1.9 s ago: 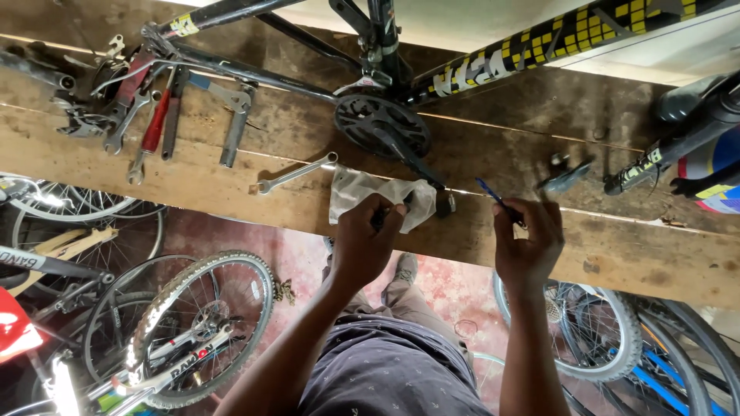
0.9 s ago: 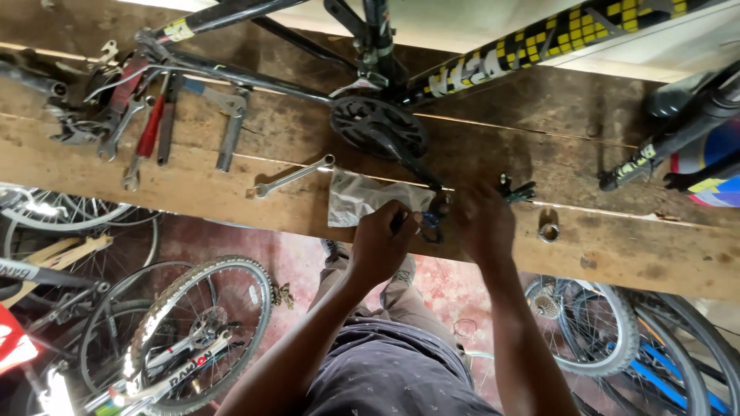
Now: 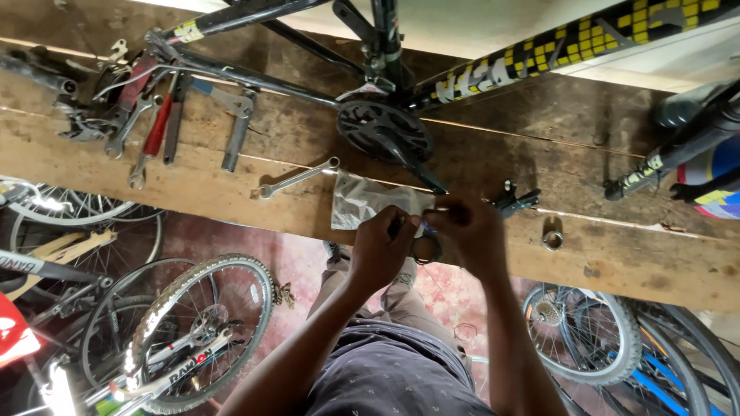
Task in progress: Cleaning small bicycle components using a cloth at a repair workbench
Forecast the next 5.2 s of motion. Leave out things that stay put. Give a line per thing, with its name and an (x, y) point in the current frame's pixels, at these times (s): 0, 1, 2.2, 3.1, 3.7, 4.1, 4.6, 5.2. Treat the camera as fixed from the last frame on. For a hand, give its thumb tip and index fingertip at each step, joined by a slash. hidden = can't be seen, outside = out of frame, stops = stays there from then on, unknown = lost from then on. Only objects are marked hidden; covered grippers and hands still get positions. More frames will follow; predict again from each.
white translucent plastic bag: (370, 201) (373, 202) (354, 200) (346, 193) (346, 190) (355, 185) (362, 184) (365, 183)
black gear shifter with coiled cable: (513, 201) (509, 203) (502, 224) (438, 203) (428, 194) (467, 197) (509, 183) (518, 172)
small blue plastic ring piece: (425, 229) (421, 219) (406, 210) (410, 207) (405, 194) (413, 189) (414, 188) (407, 188)
left hand: (413, 217)/(410, 229) (399, 218)/(398, 231) (384, 203)/(388, 218) (397, 200)/(399, 213) (382, 180)/(387, 203) (393, 180)/(393, 199) (390, 179)/(391, 202) (392, 187)/(396, 206)
right hand: (422, 221)/(434, 204) (440, 236)/(493, 184) (518, 246)/(495, 194) (418, 207)/(452, 231) (416, 204)/(457, 232) (447, 191)/(462, 210) (486, 190)/(504, 174) (429, 172)/(426, 165)

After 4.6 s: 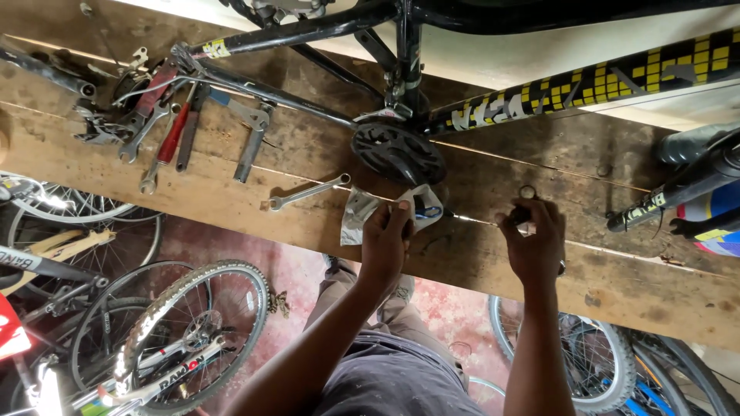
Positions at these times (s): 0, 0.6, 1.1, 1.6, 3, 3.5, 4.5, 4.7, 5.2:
white translucent plastic bag: (387, 210) (389, 209) (378, 214) (394, 216) (423, 240) stops
black gear shifter with coiled cable: (523, 213) (534, 205) (534, 205) (534, 205) (509, 209) (482, 255) (482, 268) (478, 259) (469, 245)
left hand: (407, 202)/(407, 224) (408, 209)/(411, 228) (413, 219)/(412, 234) (388, 221)/(388, 235) (381, 220)/(376, 226) (456, 270)/(428, 217) (443, 244)/(458, 303) (444, 253)/(415, 289) (470, 274)/(449, 271)
right hand: (498, 216)/(516, 202) (443, 195)/(440, 189) (454, 217)/(452, 229) (418, 222)/(455, 203) (520, 222)/(528, 204) (500, 261)/(500, 251) (594, 311)/(570, 289) (573, 294)/(560, 259) (537, 266)/(541, 247)

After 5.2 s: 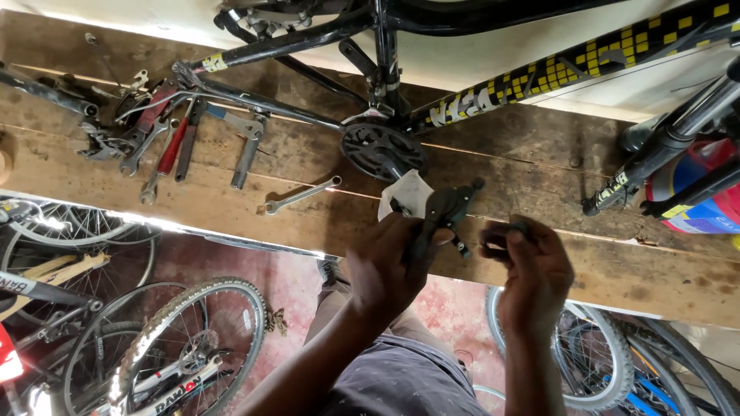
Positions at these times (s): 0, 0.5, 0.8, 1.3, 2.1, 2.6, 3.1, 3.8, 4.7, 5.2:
black gear shifter with coiled cable: (446, 211) (468, 224) (494, 213) (422, 218) (428, 216) (425, 210) (430, 207) (434, 206) (425, 200) (440, 214)
left hand: (448, 234)/(431, 237) (459, 244)/(446, 231) (407, 231)/(406, 231) (390, 194)/(389, 199) (404, 213)/(395, 217) (411, 203)/(390, 218) (417, 227)/(407, 234) (424, 223)/(418, 234) (410, 216)/(409, 227) (423, 232)/(416, 247)
right hand: (513, 236)/(515, 219) (467, 247)/(480, 224) (504, 234)/(511, 201) (421, 229)/(424, 196) (425, 215)/(432, 199) (423, 199)/(433, 189) (435, 193)/(448, 198) (440, 199)/(448, 206) (429, 212)/(439, 190) (428, 226)/(448, 207)

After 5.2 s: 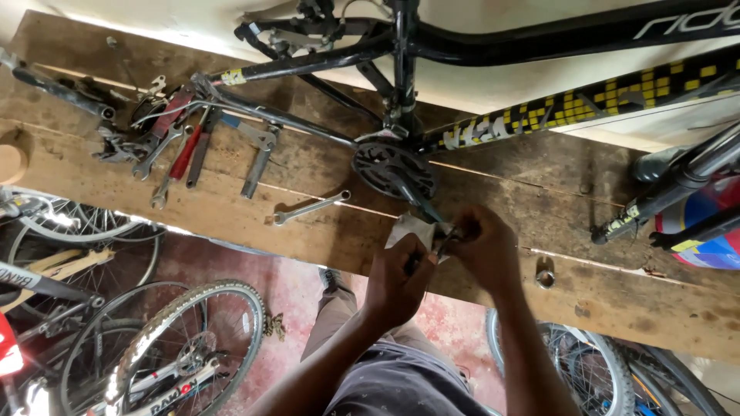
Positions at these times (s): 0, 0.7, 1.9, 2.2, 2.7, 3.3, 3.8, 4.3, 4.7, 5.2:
white translucent plastic bag: (414, 232) (428, 246) (432, 251) (435, 253) (434, 249) (456, 265) (459, 256) (457, 248) (454, 245) (459, 249)
black gear shifter with coiled cable: (449, 238) (459, 246) (460, 247) (458, 247) (464, 248) (458, 249) stops
left hand: (432, 256)/(424, 270) (428, 251)/(428, 264) (437, 250)/(437, 260) (437, 252)/(435, 263) (447, 259)/(445, 261) (440, 253)/(433, 249) (442, 242)/(446, 229) (445, 234)/(448, 224) (450, 245)/(459, 239) (429, 228)/(432, 218)
right hand: (435, 247)/(456, 228) (461, 230)/(468, 230) (471, 240)/(476, 246) (468, 239)/(468, 250) (472, 237)/(472, 247) (468, 247)/(476, 269) (466, 250)/(490, 262) (463, 245)/(462, 243) (451, 238)/(469, 238) (479, 246)/(494, 275)

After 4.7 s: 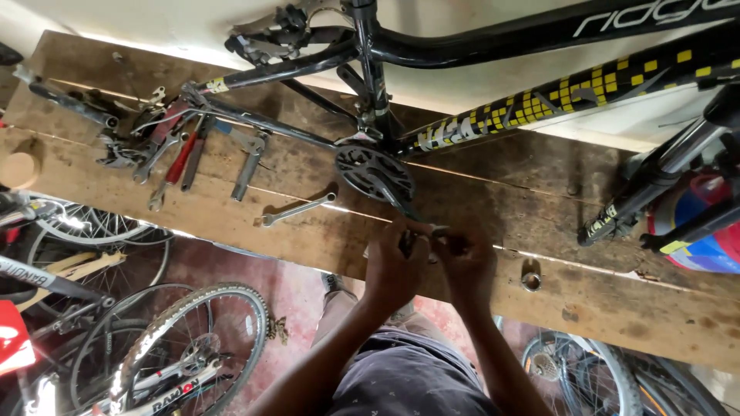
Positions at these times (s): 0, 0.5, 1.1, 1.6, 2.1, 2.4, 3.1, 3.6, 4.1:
white translucent plastic bag: (425, 243) (426, 245) (430, 237) (437, 240) (436, 244) (437, 244) (430, 238) (453, 246) (450, 242)
black gear shifter with coiled cable: (426, 241) (426, 241) (427, 238) (433, 238) (434, 242) (435, 239) (432, 230) (447, 240) hidden
left hand: (419, 242)/(428, 236) (396, 225)/(400, 215) (409, 232)/(403, 257) (421, 235)/(419, 253) (418, 253)/(409, 269) (408, 248)/(399, 262) (424, 238)/(403, 243) (429, 236)/(421, 246) (450, 257)/(437, 272)
right hand: (425, 237)/(443, 237) (446, 243)/(462, 272) (440, 254)/(437, 269) (450, 257)/(458, 288) (465, 261)/(473, 263) (471, 231)/(470, 232) (450, 236)/(457, 234) (475, 246)/(486, 226) (447, 254)/(453, 244)

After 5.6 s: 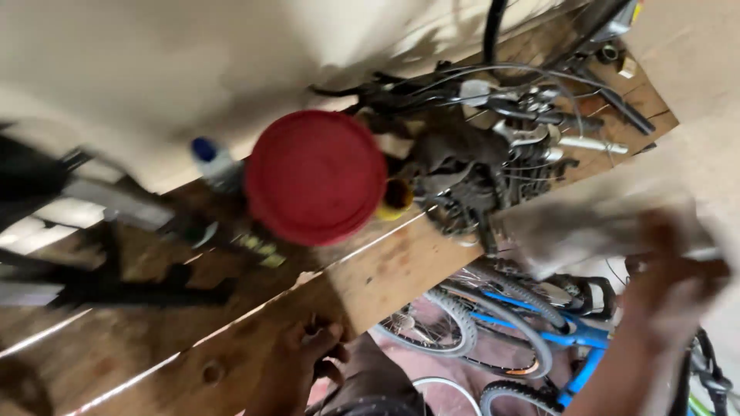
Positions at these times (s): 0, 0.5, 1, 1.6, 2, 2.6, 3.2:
white translucent plastic bag: (590, 225) (607, 134) (624, 50) hidden hidden hidden hidden
left hand: (337, 327)/(338, 332) (329, 313)/(329, 313) (313, 318)/(312, 334) outside outside outside outside

